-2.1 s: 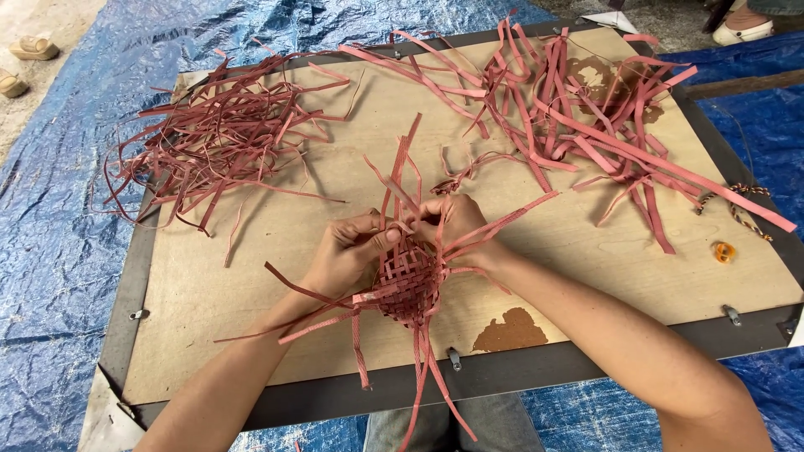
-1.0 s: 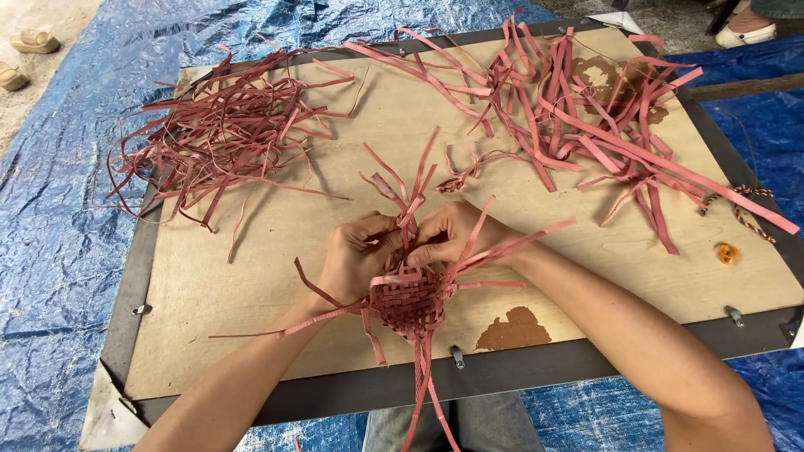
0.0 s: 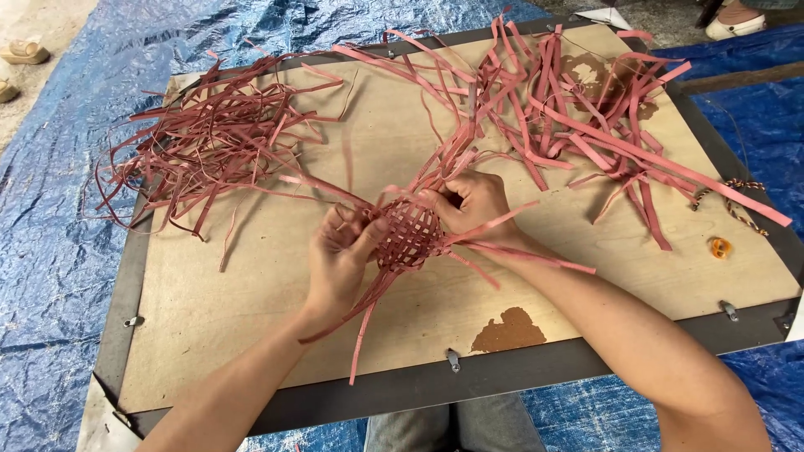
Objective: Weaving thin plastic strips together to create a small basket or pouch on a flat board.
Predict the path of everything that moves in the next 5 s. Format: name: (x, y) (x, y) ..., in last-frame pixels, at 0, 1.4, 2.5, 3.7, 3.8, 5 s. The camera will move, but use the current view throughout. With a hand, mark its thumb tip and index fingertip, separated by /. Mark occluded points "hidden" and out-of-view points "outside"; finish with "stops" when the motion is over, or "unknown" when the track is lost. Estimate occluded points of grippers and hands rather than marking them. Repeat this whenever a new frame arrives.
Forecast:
partly woven pink basket: (406, 235) (409, 255) (423, 281) stops
left hand: (383, 219)/(364, 227) (382, 234)/(384, 239) (408, 244)/(403, 231) (401, 228)/(400, 230) (400, 233)/(402, 229) (415, 252)/(413, 234)
right hand: (421, 188)/(446, 208) (410, 215)/(414, 213) (418, 239)/(428, 237) (419, 233)/(426, 236) (419, 231)/(426, 235) (423, 228)/(430, 231)

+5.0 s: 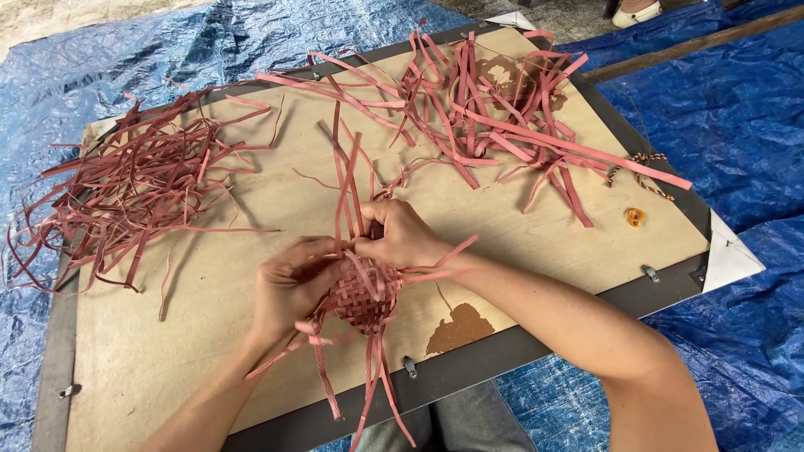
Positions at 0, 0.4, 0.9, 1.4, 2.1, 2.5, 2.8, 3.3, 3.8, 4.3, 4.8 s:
left hand: (349, 267)/(346, 250) (347, 260)/(341, 262) (342, 255)/(337, 263) (345, 257)/(341, 262) (331, 250)/(327, 252) (330, 249)/(324, 254) (334, 249)/(330, 255) (332, 256)/(345, 267) (333, 247)/(335, 256) (327, 245)/(318, 254) (314, 244)/(312, 248)
right hand: (358, 242)/(365, 244) (349, 257)/(366, 256) (346, 274)/(367, 273) (342, 251)/(371, 249) (358, 216)/(342, 179) (354, 239)/(352, 227) (357, 239)/(368, 245) (345, 254)/(353, 254) (343, 245)/(367, 253) (341, 251)/(352, 247) (349, 245)/(347, 242)

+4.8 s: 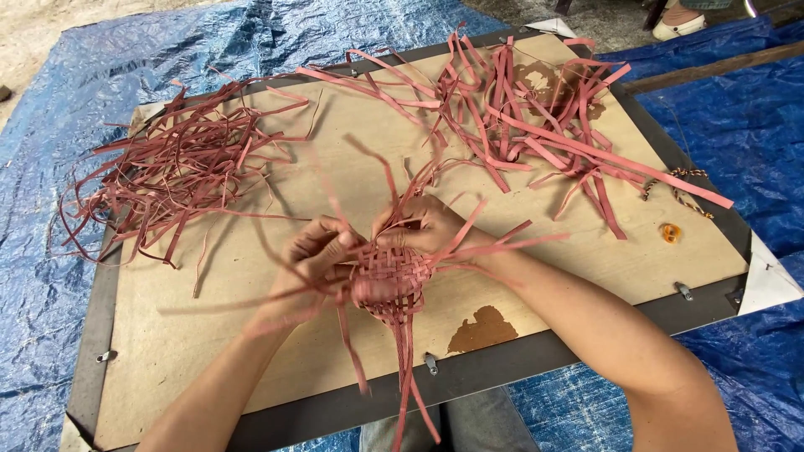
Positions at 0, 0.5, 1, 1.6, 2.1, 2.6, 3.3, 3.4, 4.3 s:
partly woven pink basket: (389, 284) (383, 275) (379, 272) (383, 273) (386, 256) (367, 271) (356, 265) (358, 267) (364, 273)
left hand: (346, 235)/(344, 239) (360, 242)/(361, 225) (344, 236)/(360, 245) (355, 247)/(359, 242) (346, 239)/(355, 230) (360, 243)/(364, 234) (338, 237)/(338, 246) (344, 231)/(344, 240) (347, 236)/(345, 240)
right hand: (382, 239)/(380, 236) (372, 228)/(409, 241) (381, 232)/(369, 224) (375, 226)/(398, 222) (398, 208)/(409, 220) (360, 227)/(373, 224) (378, 261)/(370, 239) (384, 250)/(372, 230) (380, 243)/(389, 232)

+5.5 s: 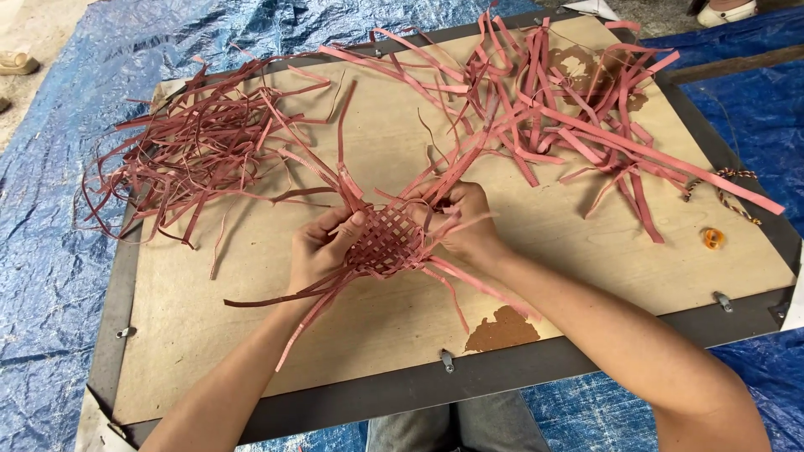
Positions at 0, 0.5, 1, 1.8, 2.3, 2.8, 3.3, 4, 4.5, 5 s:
partly woven pink basket: (384, 241) (381, 248) (376, 251) (376, 246) (376, 276) (370, 265) (370, 260) (383, 268) (381, 270) (381, 255)
left hand: (364, 217)/(367, 215) (371, 220)/(360, 211) (362, 214)/(353, 214) (360, 220)/(343, 209) (360, 255)/(383, 197) (356, 217)/(356, 227) (349, 226)/(342, 221) (368, 225)/(366, 232) (369, 228)/(371, 232) (385, 225)/(384, 219)
right hand: (414, 213)/(442, 214) (388, 218)/(398, 220) (392, 221)/(407, 224) (408, 202)/(429, 210) (398, 232)/(405, 229) (386, 220)/(403, 219) (399, 224)/(411, 203) (396, 215)/(399, 219) (390, 216)/(411, 239) (407, 212)/(411, 218)

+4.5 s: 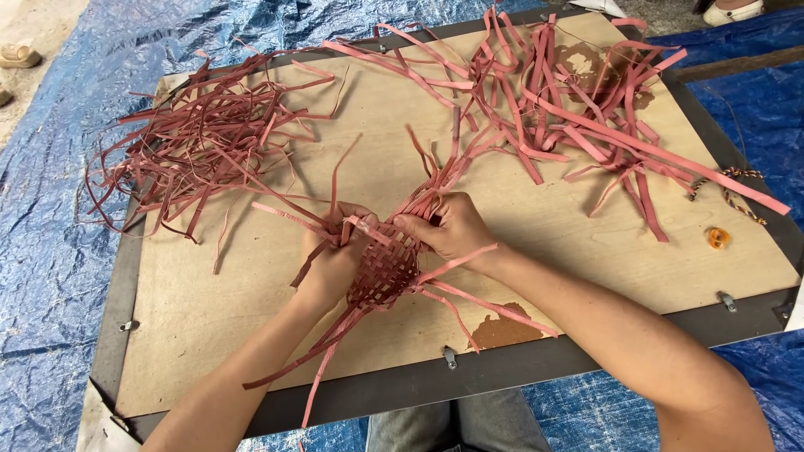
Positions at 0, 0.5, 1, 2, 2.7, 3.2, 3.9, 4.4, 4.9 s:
partly woven pink basket: (386, 265) (385, 250) (385, 261) (384, 247) (384, 253) (387, 258) stops
left hand: (374, 224)/(375, 227) (389, 221)/(388, 215) (386, 226)/(381, 226) (372, 215)/(368, 210) (365, 214)/(371, 214) (368, 218)/(378, 219) (375, 219)/(358, 225) (377, 218)/(360, 224) (377, 213)/(367, 216)
right hand: (395, 212)/(416, 235) (411, 207)/(416, 214) (405, 217)/(409, 229) (407, 211)/(408, 211) (406, 224)/(411, 216) (403, 221)/(397, 213) (400, 229)/(387, 218) (402, 226)/(385, 210) (401, 222)/(385, 207)

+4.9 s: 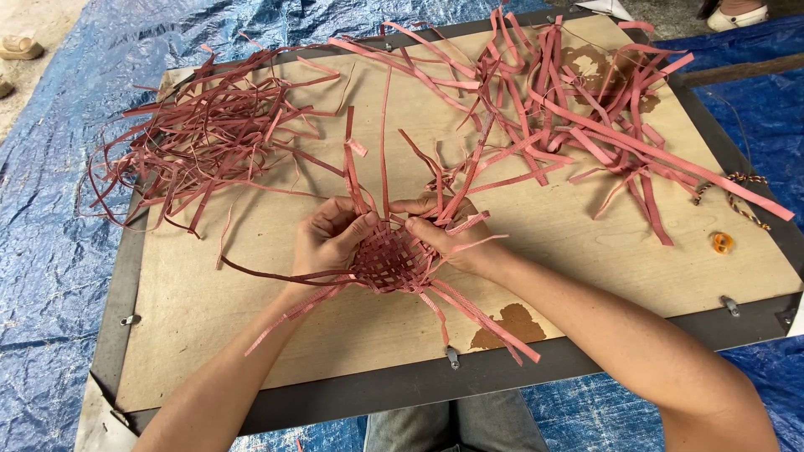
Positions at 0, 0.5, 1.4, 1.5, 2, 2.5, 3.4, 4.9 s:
left hand: (383, 210)/(373, 213) (381, 212)/(373, 215) (378, 208)/(377, 208) (372, 206)/(376, 208) (381, 204)/(370, 211) (384, 206)/(358, 202) (326, 181)/(305, 128) (389, 234)/(386, 233)
right hand: (407, 220)/(392, 205) (409, 221)/(392, 202) (404, 223)/(392, 203) (406, 225)/(391, 203) (405, 223)/(388, 202) (408, 227)/(392, 205) (413, 217)/(396, 203) (403, 232)/(400, 225)

